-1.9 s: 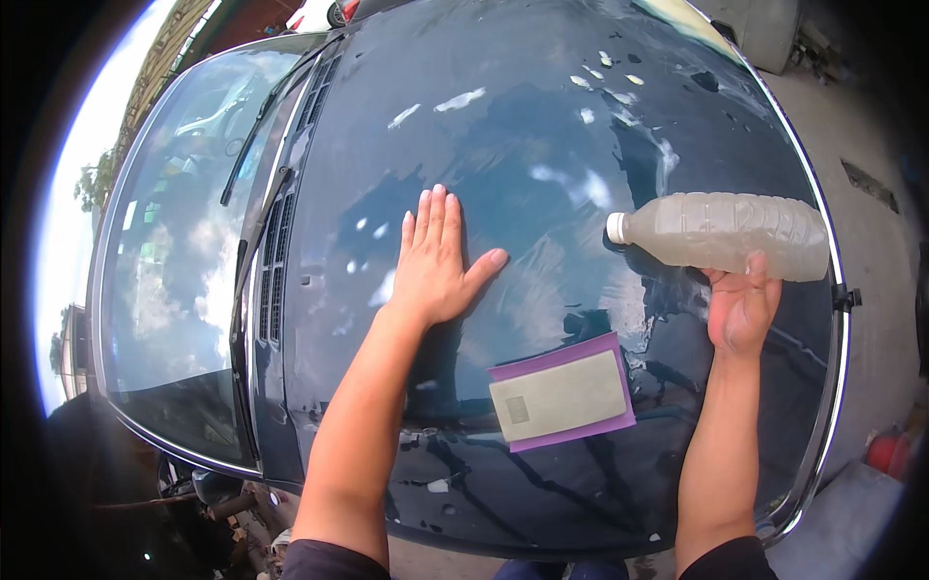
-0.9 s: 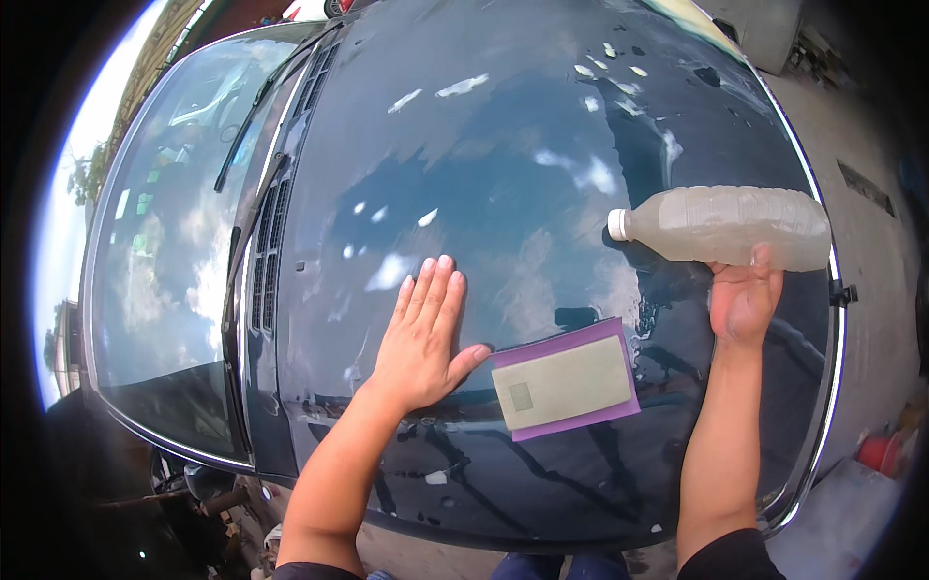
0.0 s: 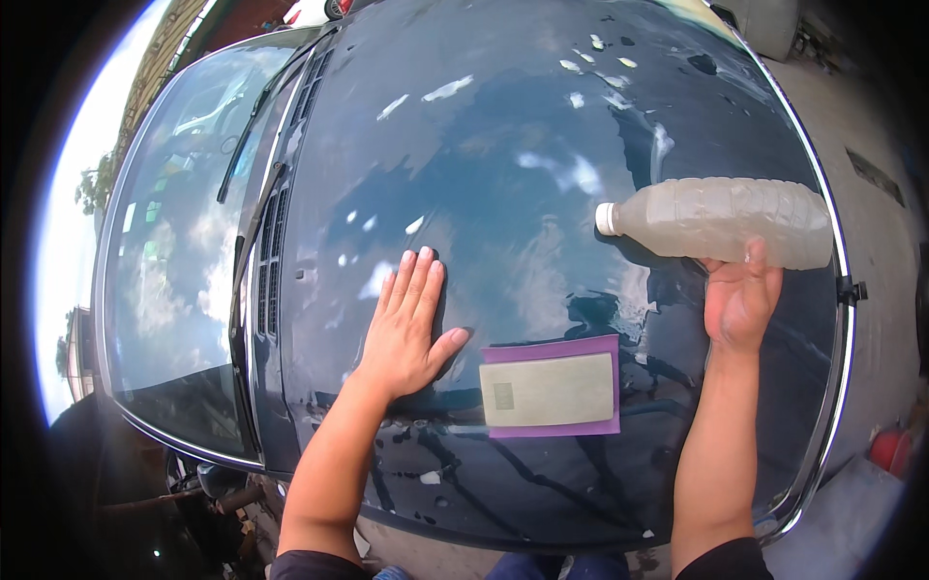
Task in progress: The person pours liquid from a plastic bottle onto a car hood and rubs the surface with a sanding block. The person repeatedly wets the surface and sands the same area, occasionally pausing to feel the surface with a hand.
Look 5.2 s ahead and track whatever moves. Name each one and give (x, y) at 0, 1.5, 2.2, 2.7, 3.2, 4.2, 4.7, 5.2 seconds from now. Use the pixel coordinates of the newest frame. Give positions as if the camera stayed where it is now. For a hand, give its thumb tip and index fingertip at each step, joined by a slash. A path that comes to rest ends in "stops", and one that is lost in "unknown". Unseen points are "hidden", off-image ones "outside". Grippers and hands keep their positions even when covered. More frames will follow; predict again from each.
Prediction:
translucent plastic water bottle: (718, 220) (716, 215) (718, 214) (715, 211) (588, 139) (585, 151) (580, 149) (577, 151)
sanding block with purple sandpaper: (549, 389) (557, 391) (401, 301) (381, 297) (352, 297) (389, 268) (394, 263) (406, 244)
left hand: (461, 331)/(435, 263) (543, 435)/(587, 351) (391, 312)/(370, 251) (398, 290)/(372, 234) (371, 287)/(353, 239) (407, 293)/(408, 240) (414, 286)/(413, 233) (420, 269)/(420, 215)
right hand: (759, 243)/(750, 200) (755, 240)/(746, 192) (756, 238)/(747, 191) (753, 234)/(742, 189) (607, 137)/(605, 103) (608, 145)/(601, 120) (596, 151)/(595, 124) (591, 153)/(588, 124)

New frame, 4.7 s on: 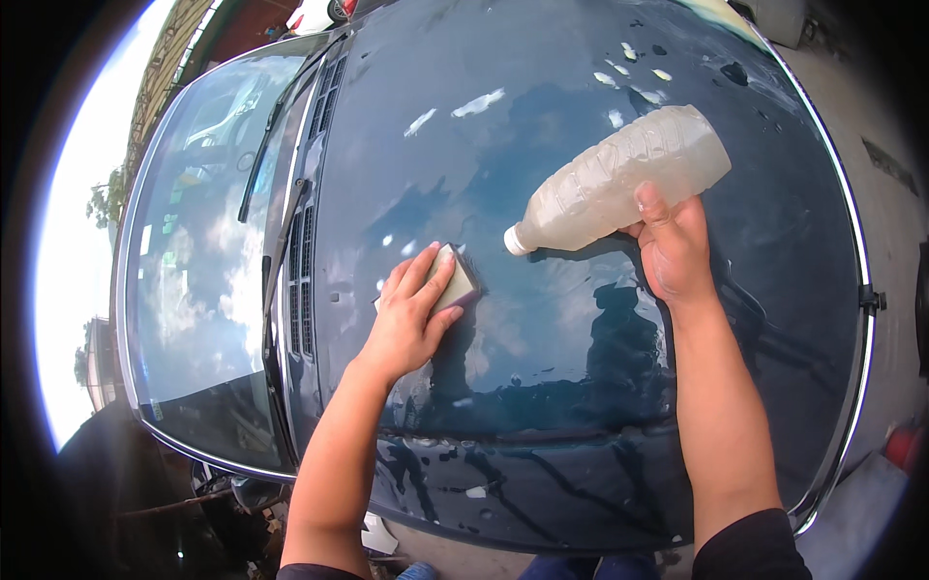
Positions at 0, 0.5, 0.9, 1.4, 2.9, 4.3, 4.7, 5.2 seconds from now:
sanding block with purple sandpaper: (431, 287) (442, 268) (437, 274) (418, 305) (421, 267) (430, 285) (442, 257) (430, 297)
left hand: (453, 311)/(450, 257) (459, 293)/(456, 238) (457, 298)/(452, 247) (442, 318)/(436, 267) (444, 278)/(429, 232) (455, 298)/(450, 246) (465, 277)/(459, 220) (450, 318)/(446, 263)
right hand: (641, 185)/(636, 148) (637, 187)/(629, 149) (638, 192)/(628, 148) (628, 206)/(619, 158) (620, 205)/(607, 162) (632, 188)/(614, 153) stops

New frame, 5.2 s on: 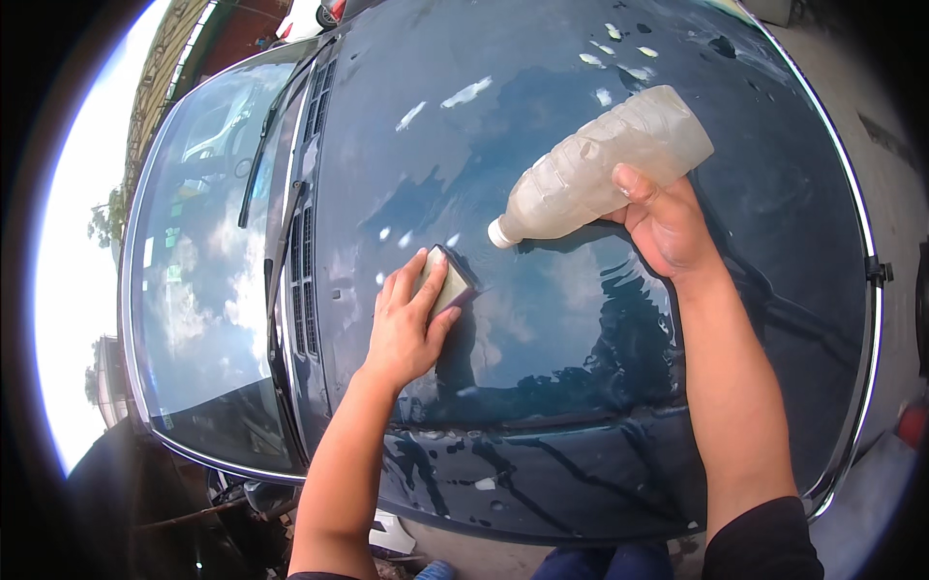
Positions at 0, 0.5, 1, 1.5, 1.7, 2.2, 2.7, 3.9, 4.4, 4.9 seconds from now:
sanding block with purple sandpaper: (428, 290) (428, 262) (433, 257) (421, 268) (430, 270) (426, 285) (425, 244) (435, 266) (417, 337) (412, 354)
left hand: (450, 311)/(442, 255) (452, 278)/(443, 225) (458, 277)/(442, 228) (445, 282)/(427, 234) (455, 282)/(436, 234) (453, 300)/(437, 249) (454, 258)/(439, 210) (462, 282)/(449, 232) (438, 356)/(425, 309) (435, 372)/(418, 327)
right hand: (622, 169)/(602, 135) (609, 173)/(589, 138) (618, 173)/(599, 135) (606, 181)/(588, 141) (616, 173)/(598, 138) (613, 171)/(594, 134) (608, 174)/(589, 138) (615, 173)/(595, 139) stops

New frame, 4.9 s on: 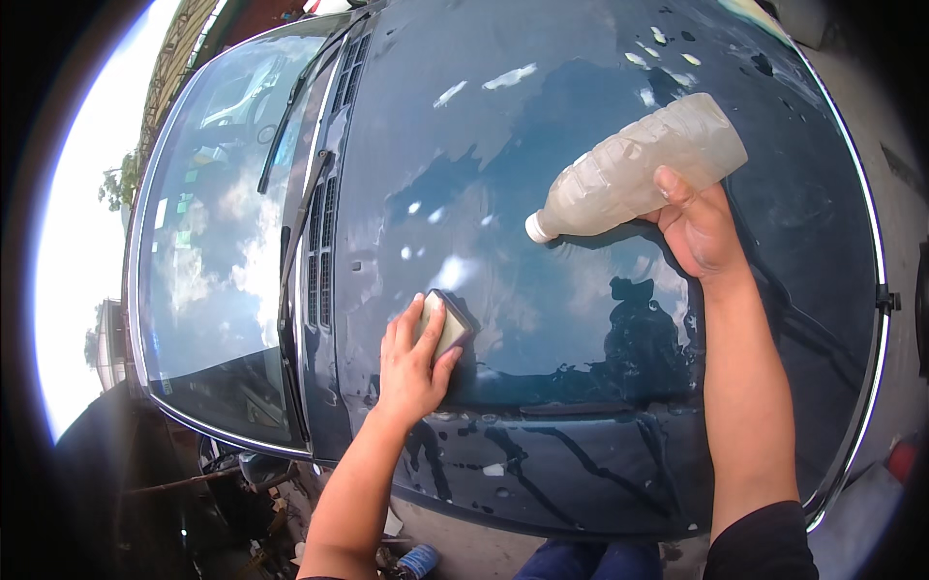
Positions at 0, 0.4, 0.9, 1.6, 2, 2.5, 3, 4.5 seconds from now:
sanding block with purple sandpaper: (431, 331) (404, 323) (434, 292) (438, 322) (466, 315) (484, 274) (464, 229) (414, 256)
left hand: (453, 351)/(441, 303) (428, 335)/(415, 290) (458, 312)/(450, 261) (460, 343)/(458, 293) (484, 340)/(488, 286) (506, 299)/(508, 243) (491, 243)/(479, 189) (432, 260)/(411, 221)
right hand: (665, 169)/(642, 135) (661, 168)/(638, 135) (660, 173)/(634, 137) (671, 171)/(642, 137) (685, 165)/(654, 129) (675, 163)/(645, 129) stops

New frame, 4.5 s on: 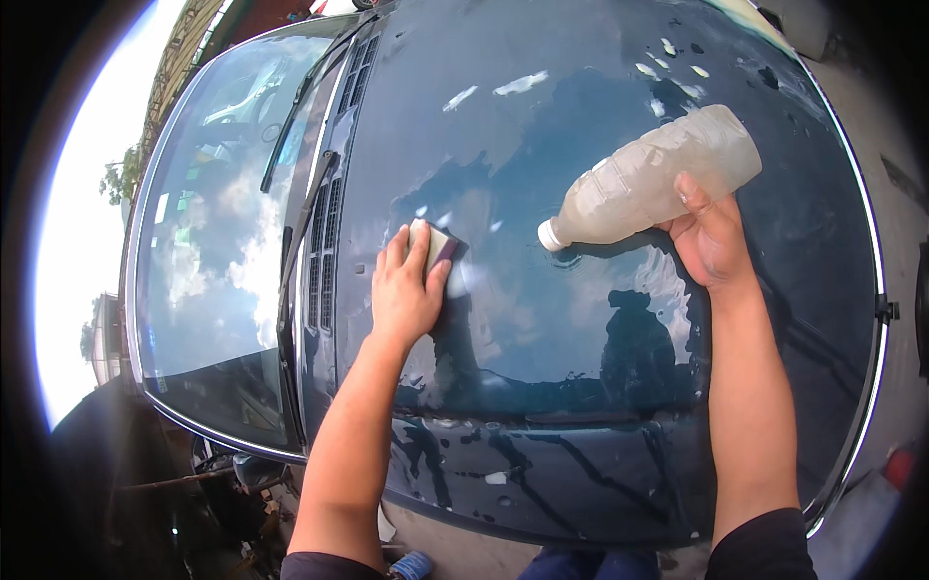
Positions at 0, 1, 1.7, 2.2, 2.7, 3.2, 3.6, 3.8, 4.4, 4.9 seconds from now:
translucent plastic water bottle: (656, 177) (654, 178) (653, 177) (646, 180) (653, 188) (657, 185) (653, 184) (642, 189) (690, 156) (671, 168)
sanding block with purple sandpaper: (424, 258) (458, 251) (456, 289) (444, 250) (456, 258) (425, 325) (423, 323) (457, 259) (589, 236) (612, 368)
left hand: (442, 263)/(421, 223) (481, 269)/(472, 218) (476, 308)/(470, 258) (469, 256)/(453, 212) (481, 268)/(467, 221) (444, 338)/(430, 292) (446, 334)/(430, 287) (478, 271)/(464, 224) (622, 253)/(616, 202) (480, 287)/(438, 245)
right hand: (684, 177)/(660, 146) (685, 177)/(660, 143) (683, 177)/(657, 143) (673, 181)/(647, 147) (687, 183)/(657, 148) (689, 180)/(657, 145) (679, 185)/(651, 150) (671, 189)/(644, 154) (753, 161)/(712, 126) (718, 166)/(688, 134)

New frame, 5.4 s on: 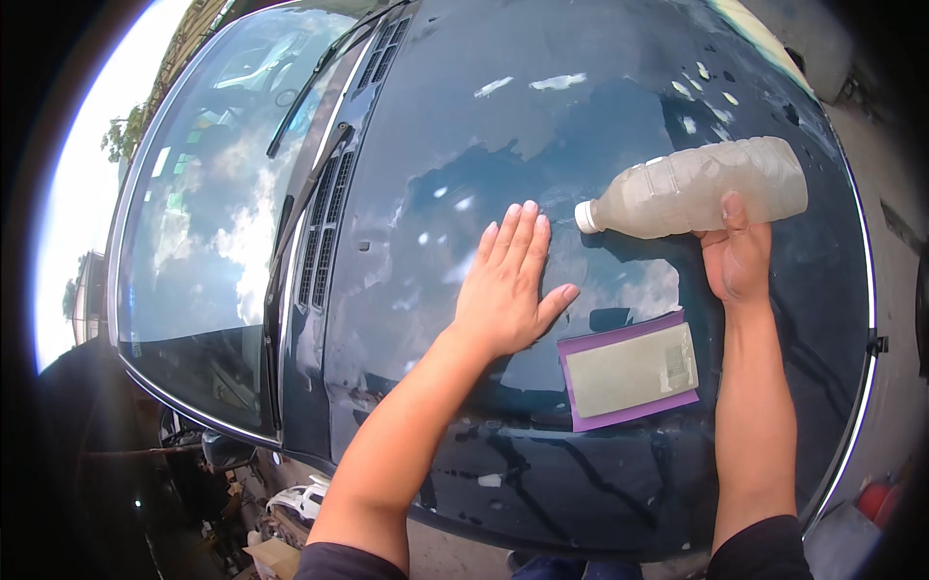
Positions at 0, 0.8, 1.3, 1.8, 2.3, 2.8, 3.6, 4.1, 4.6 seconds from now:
left hand: (568, 286)/(533, 215) (473, 276)/(426, 221) (563, 236)/(546, 169) (424, 314)/(377, 280) (432, 258)/(382, 228) (397, 314)/(354, 285) (474, 330)/(424, 280) (477, 269)/(427, 220) (508, 294)/(466, 233)

